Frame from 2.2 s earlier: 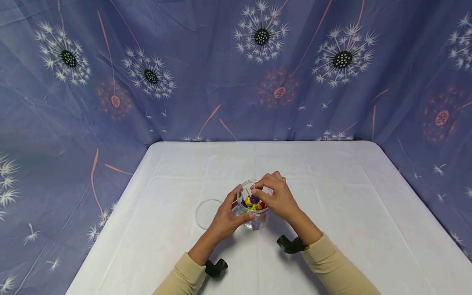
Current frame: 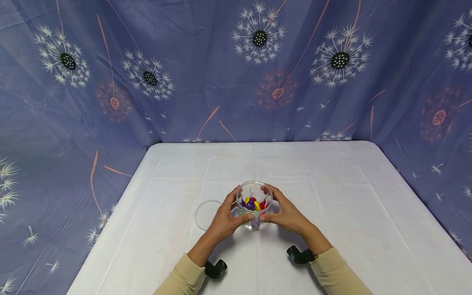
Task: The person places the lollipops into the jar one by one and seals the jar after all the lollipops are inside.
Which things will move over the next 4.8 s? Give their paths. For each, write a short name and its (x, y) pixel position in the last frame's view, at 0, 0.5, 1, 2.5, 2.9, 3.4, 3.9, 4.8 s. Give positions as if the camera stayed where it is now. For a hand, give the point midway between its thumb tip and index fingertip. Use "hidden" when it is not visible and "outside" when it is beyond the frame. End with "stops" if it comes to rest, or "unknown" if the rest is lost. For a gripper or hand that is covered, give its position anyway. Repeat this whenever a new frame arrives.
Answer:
clear round jar lid: (209, 216) (209, 216) (209, 216) (213, 213) (211, 208) (215, 198) (219, 197) (221, 188)
left hand: (251, 201) (247, 200) (217, 204) (211, 213) (211, 206) (213, 199) (218, 198) (223, 188)

